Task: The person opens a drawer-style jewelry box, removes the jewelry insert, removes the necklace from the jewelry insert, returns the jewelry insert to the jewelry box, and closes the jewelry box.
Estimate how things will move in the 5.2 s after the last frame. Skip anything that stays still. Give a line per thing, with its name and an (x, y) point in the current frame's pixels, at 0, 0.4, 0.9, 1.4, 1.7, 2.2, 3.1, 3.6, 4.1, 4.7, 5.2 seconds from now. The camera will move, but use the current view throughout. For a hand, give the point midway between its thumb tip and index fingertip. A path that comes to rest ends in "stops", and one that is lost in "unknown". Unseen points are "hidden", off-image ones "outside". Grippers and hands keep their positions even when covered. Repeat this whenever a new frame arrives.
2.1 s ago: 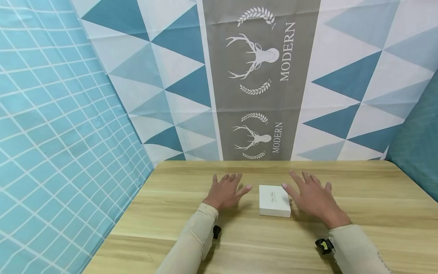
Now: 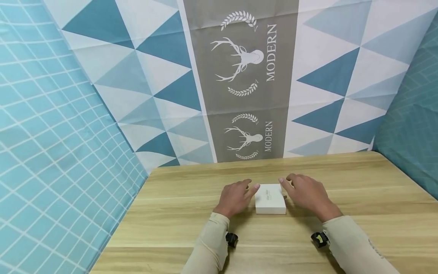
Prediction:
left hand: (252, 185) (256, 188) (256, 195) (258, 189) stops
right hand: (281, 181) (282, 184) (281, 186) (280, 189) (280, 192) (279, 195) (284, 201) stops

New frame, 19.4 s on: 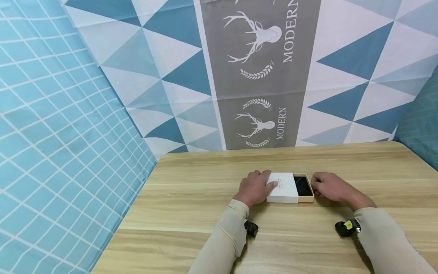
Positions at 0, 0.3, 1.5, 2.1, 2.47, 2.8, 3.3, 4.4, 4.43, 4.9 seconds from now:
right hand: (310, 187) (312, 188) (313, 187) (313, 187) (315, 186) (315, 187) (316, 188) stops

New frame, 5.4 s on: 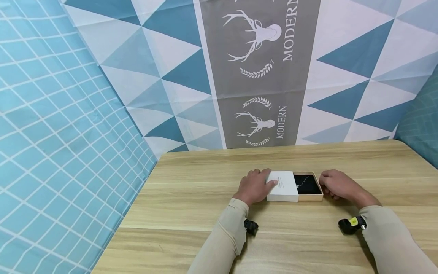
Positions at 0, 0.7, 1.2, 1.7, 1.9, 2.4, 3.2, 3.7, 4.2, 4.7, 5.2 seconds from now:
right hand: (320, 186) (321, 186) (321, 185) (322, 185) (323, 185) (324, 185) (327, 185) (330, 184) (327, 180) (327, 177) (324, 177)

